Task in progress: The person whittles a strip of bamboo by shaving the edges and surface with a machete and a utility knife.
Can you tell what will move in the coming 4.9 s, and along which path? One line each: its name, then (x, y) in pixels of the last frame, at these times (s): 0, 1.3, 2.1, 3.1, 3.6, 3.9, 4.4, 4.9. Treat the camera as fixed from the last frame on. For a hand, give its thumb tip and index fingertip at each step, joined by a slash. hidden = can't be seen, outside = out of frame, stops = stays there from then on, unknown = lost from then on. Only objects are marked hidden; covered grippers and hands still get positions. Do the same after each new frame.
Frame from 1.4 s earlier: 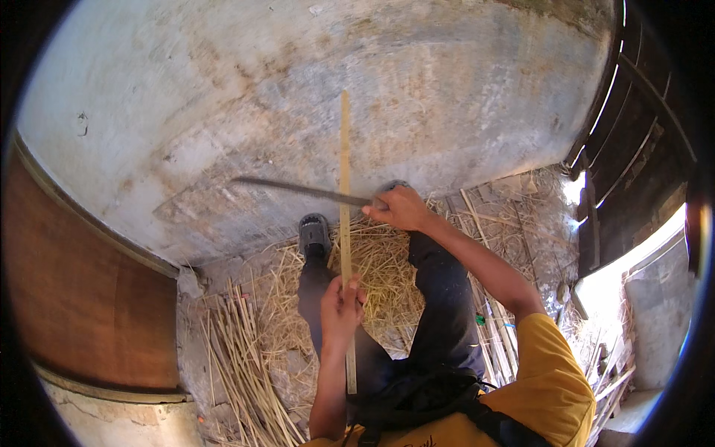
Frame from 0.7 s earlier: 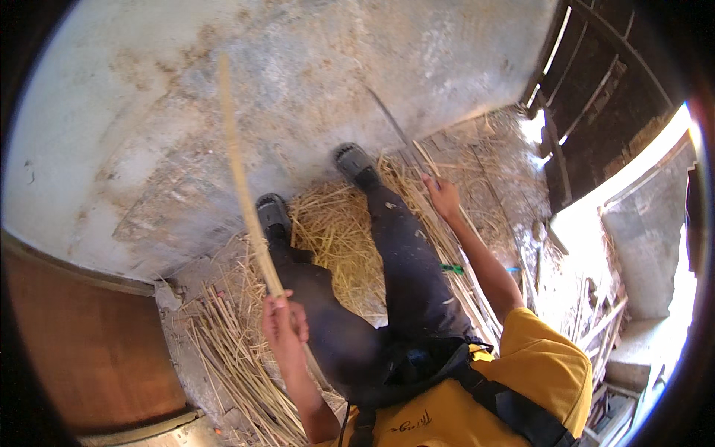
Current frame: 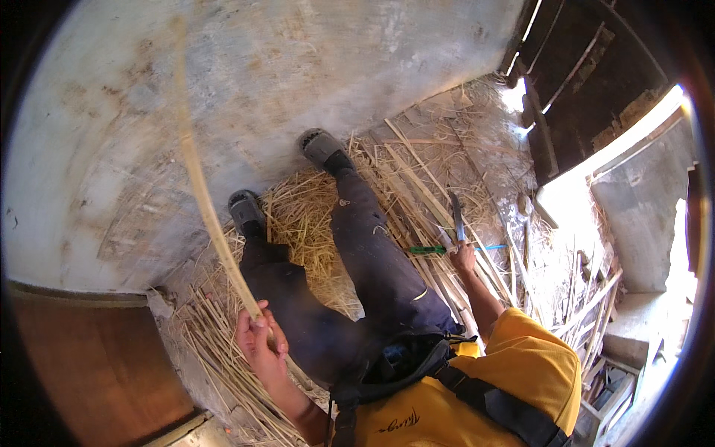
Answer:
long bamboo strip: (214, 229) (239, 228) (231, 217) (262, 214) (309, 189) (311, 180) (304, 173) (306, 164)
machete with dark blade: (458, 221) (384, 335) stops
green utility knife: (428, 250) (441, 280) (412, 212) (391, 190) (394, 186) (361, 242) (343, 278) (343, 283)
left hand: (260, 316)/(262, 304) (279, 325)/(278, 310) (276, 327)/(276, 315) (275, 328)/(282, 314) (303, 321)/(294, 309) (309, 319)/(298, 304) (317, 315)/(297, 298) (317, 317)/(295, 299)
right hand: (453, 251)/(457, 247) (457, 274)/(448, 267) (428, 215)/(423, 208) (402, 197)/(399, 189) (408, 210)/(398, 190) (381, 260)/(360, 244) (351, 288)/(348, 268) (350, 293)/(341, 271)

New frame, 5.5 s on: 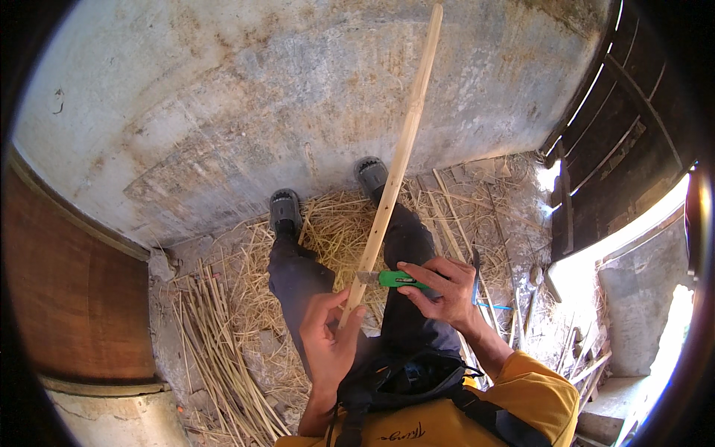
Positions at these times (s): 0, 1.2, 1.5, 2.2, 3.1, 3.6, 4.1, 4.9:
long bamboo strip: (393, 179) (398, 215) (382, 212) (399, 210) (430, 226) (432, 229) (429, 185) (211, 262)
green utility knife: (397, 279) (448, 185) (460, 188) (441, 175) (504, 160) (506, 157) (485, 134) (390, 227)
left hand: (361, 309)/(349, 291) (357, 339)/(347, 325) (349, 337)/(336, 323) (348, 339)/(335, 322) (333, 354)/(328, 341) (342, 348)/(327, 326) (344, 324)/(334, 290) (262, 265)/(251, 253)
right hand: (402, 288)/(405, 266) (448, 194)/(452, 182) (462, 188)/(452, 185) (417, 187)/(413, 179) (492, 152)/(483, 139) (491, 151)/(485, 136) (463, 134)/(452, 113) (375, 241)/(370, 223)

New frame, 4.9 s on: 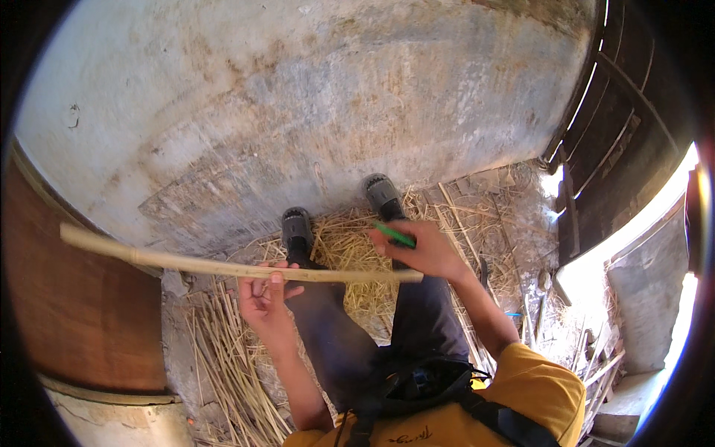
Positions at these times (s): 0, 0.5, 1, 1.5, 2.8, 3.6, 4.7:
long bamboo strip: (229, 269) (282, 287) (342, 314) (367, 223) (374, 189) (370, 183) (354, 177)
green utility knife: (394, 235) (426, 227) (443, 210) (413, 263) (391, 292) stops
left hand: (277, 272)/(266, 262) (310, 319)/(298, 302) (318, 363)/(300, 347) (342, 320)/(345, 322) (365, 301)/(365, 304) (362, 300)/(360, 302) (359, 297)/(359, 299)
right hand: (381, 248)/(376, 232) (418, 244)/(419, 233) (444, 232)/(439, 223) (405, 276)/(405, 251) (393, 304)/(389, 279) stops

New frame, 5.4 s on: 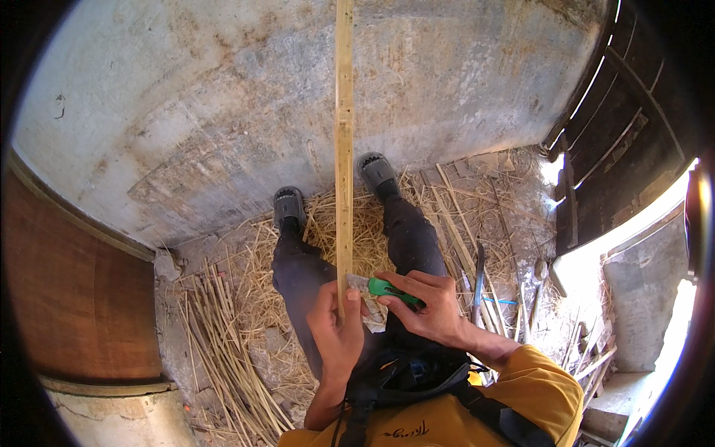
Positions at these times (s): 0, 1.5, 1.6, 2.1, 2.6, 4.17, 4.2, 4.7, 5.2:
long bamboo strip: (344, 156) (355, 155) (355, 154) (355, 155) (366, 156) (394, 165) (390, 165) (400, 170) (435, 212)
green utility knife: (383, 287) (384, 283) (384, 283) (393, 280) (391, 282) (394, 293) (393, 293) (400, 287) (411, 280)
left hand: (353, 290)/(356, 288) (351, 286)/(351, 289) (351, 286)/(353, 289) (354, 287)/(358, 289) (357, 290)/(358, 289) (347, 293)/(358, 285) (346, 293)/(360, 285) (346, 293)/(354, 286) (359, 305)/(352, 288)
right hand: (383, 301)/(383, 273) (387, 294)/(387, 268) (388, 295)/(388, 268) (391, 292)/(390, 266) (393, 295)/(389, 268) (401, 294)/(382, 303) (400, 296)/(382, 301) (404, 301)/(396, 273) (414, 288)/(407, 263)

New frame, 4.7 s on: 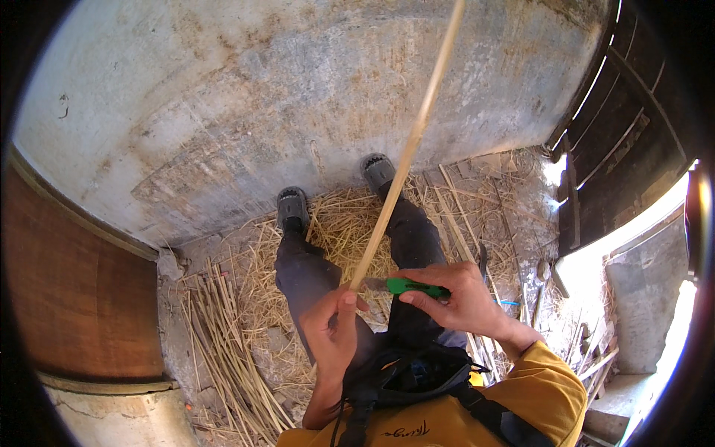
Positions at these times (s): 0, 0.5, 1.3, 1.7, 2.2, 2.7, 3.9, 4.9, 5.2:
long bamboo strip: (403, 170) (438, 211) (425, 187) (389, 168) (381, 167) (382, 167) (396, 167) stops
green utility knife: (402, 286) (414, 279) (403, 294) (397, 296) (393, 291) (398, 285) (395, 281) (400, 272) (421, 241)
left hand: (348, 292)/(357, 285) (361, 303)/(355, 287) (356, 304)/(361, 290) (345, 297)/(360, 289) (346, 296)/(351, 271) (349, 297)/(351, 271) (358, 297)/(362, 277) stops
right hand: (407, 300)/(399, 272) (416, 287)/(409, 263) (413, 303)/(388, 290) (409, 292)/(385, 306) (396, 305)/(392, 279) (399, 296)/(396, 272) (401, 292)/(393, 266) (404, 284)/(400, 260) (413, 255)/(417, 229)

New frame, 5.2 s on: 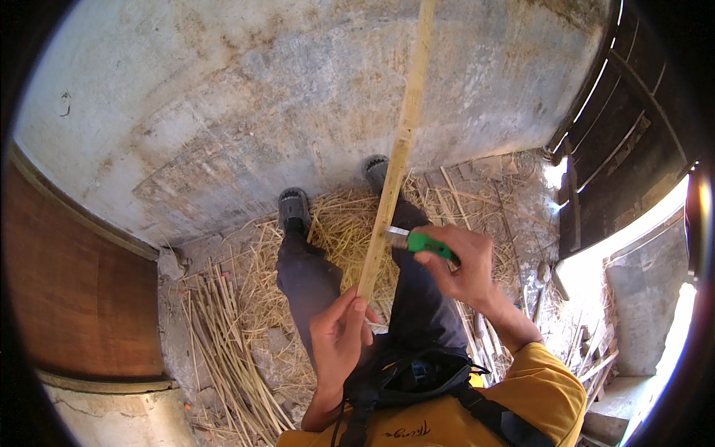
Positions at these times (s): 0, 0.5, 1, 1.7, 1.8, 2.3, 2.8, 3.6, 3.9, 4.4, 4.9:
long bamboo strip: (397, 168) (409, 176) (416, 177) (406, 180) (408, 180) (399, 179) (399, 180) (401, 188) (401, 190) (400, 203) (394, 193)
green utility knife: (422, 242) (417, 246) (422, 245) (399, 286) (398, 286) (403, 271) (398, 277) (403, 263) (390, 281) (412, 248) (386, 290)
left hand: (360, 302)/(363, 282) (361, 308)/(366, 288) (363, 313)/(363, 292) (364, 309)/(353, 287) (364, 306)/(351, 285) (364, 303)/(353, 286) (366, 303)/(350, 292) (362, 303)/(349, 300) (361, 303)/(349, 300) (361, 307)/(348, 306) (364, 311)/(352, 300)
right hand: (415, 257)/(418, 231) (415, 260)/(415, 235) (417, 262)/(419, 235) (401, 298)/(403, 275) (399, 298)/(402, 276) (400, 287)/(403, 264) (398, 291)/(399, 265) (404, 275)/(407, 250) (394, 293)/(395, 267) (406, 270)/(408, 244) (386, 302)/(392, 278)

